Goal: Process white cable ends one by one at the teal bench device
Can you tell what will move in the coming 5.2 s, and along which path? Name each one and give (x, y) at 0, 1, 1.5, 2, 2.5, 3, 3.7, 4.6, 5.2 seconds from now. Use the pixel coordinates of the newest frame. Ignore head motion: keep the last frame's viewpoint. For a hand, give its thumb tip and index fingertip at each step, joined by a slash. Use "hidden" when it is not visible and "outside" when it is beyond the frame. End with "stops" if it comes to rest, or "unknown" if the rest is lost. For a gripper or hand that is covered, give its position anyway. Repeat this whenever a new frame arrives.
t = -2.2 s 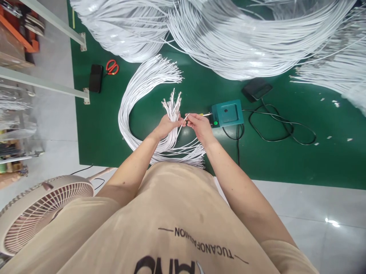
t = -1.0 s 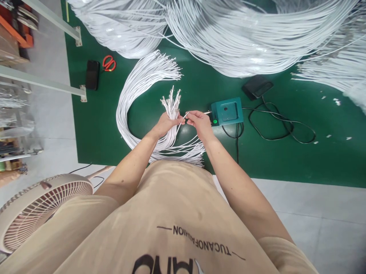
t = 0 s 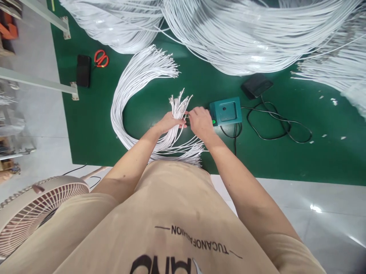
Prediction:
left hand: (186, 123)/(188, 113) (190, 122)/(189, 116) (188, 121)/(187, 115) (183, 121)/(183, 115) (185, 125)/(183, 117) (184, 124)/(179, 120) stops
right hand: (192, 116)/(190, 115) (198, 113)/(195, 113) (208, 109)/(213, 96) (179, 136)/(176, 134) (185, 118)/(185, 120) (189, 111)/(187, 115) (184, 116)/(185, 119) (187, 115)/(183, 115) (185, 118)/(185, 118)

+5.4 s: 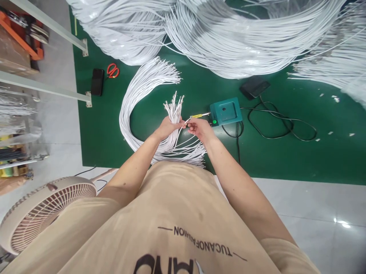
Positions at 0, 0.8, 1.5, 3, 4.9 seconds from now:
left hand: (187, 125)/(182, 121) (187, 126)/(189, 117) (191, 121)/(190, 114) (187, 124)/(186, 115) (190, 127)/(190, 120)
right hand: (189, 121)/(189, 121) (189, 121)/(187, 124) (201, 115)/(198, 115) (193, 113)/(189, 115) (192, 122)/(194, 124)

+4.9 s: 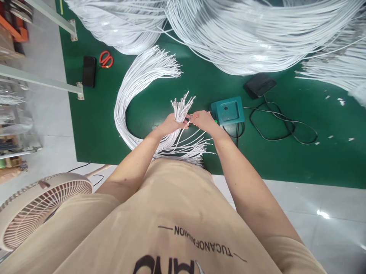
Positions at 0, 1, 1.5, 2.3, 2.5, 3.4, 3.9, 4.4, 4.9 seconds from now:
left hand: (189, 126)/(190, 118) (189, 120)/(189, 114) (188, 124)/(188, 118) (187, 119)/(187, 114) (186, 120)/(186, 112) (184, 122)/(183, 115) (187, 127)/(183, 121) (185, 123)/(180, 119) (183, 120)/(178, 118)
right hand: (192, 121)/(193, 123) (200, 115)/(198, 112) (200, 115)/(196, 114) (208, 109)/(207, 99) (199, 112)/(195, 112) (201, 130)/(200, 132) unknown

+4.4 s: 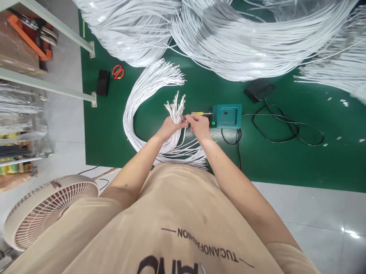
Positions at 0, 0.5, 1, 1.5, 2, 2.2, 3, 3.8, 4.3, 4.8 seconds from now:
left hand: (189, 125)/(185, 122) (187, 122)/(182, 120) (187, 122)/(185, 116) (186, 123)/(187, 115) (189, 119)/(189, 112) (190, 119)/(190, 112) (192, 120)/(192, 113) (188, 120)/(188, 116) (188, 131)/(191, 122) (188, 124)/(184, 121)
right hand: (186, 115)/(185, 120) (186, 115)/(184, 113) (184, 114)/(188, 115) (189, 117)/(188, 121) (202, 112)/(200, 112) (202, 113)/(200, 115) (209, 110)/(212, 100) (217, 127)/(214, 109) (191, 120)/(190, 124) (187, 126)/(186, 131)

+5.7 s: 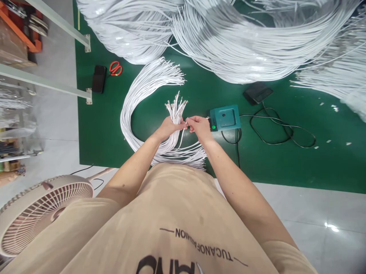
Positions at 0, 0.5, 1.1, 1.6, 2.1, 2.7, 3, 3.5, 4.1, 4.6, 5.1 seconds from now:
left hand: (188, 126)/(183, 124) (187, 127)/(183, 123) (188, 126)/(187, 116) (188, 128)/(188, 119) (187, 129)/(188, 119) (188, 125)/(189, 118) (189, 123)/(190, 116) (189, 126)/(190, 121) (189, 126)/(189, 121) stops
right hand: (185, 119)/(187, 122) (188, 120)/(192, 123) (187, 120)/(188, 121) (190, 123)/(191, 124) (190, 122)/(189, 125) (191, 120)/(190, 122) (200, 117)/(198, 117) (202, 120)/(198, 120) (208, 115)/(211, 103) (183, 137)/(180, 137) unknown

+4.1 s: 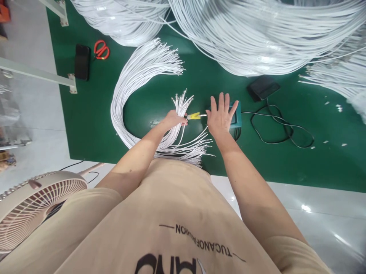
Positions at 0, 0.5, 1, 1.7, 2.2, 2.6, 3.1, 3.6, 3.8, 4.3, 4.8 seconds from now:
bundle of white cables: (117, 113) (118, 114) (119, 116) (116, 120) (116, 117) (117, 117) (116, 117) (116, 116) (117, 116) stops
left hand: (187, 123)/(187, 116) (184, 121)/(183, 116) (184, 124)/(184, 117) (185, 126)/(178, 121) (186, 125)/(180, 120) (186, 125)/(180, 120) (185, 130)/(188, 116) (182, 129)/(185, 116) (181, 127)/(184, 113) (181, 126)/(184, 116) (187, 122)/(186, 114)
right hand: (208, 111)/(212, 97) (180, 135)/(177, 135) unknown

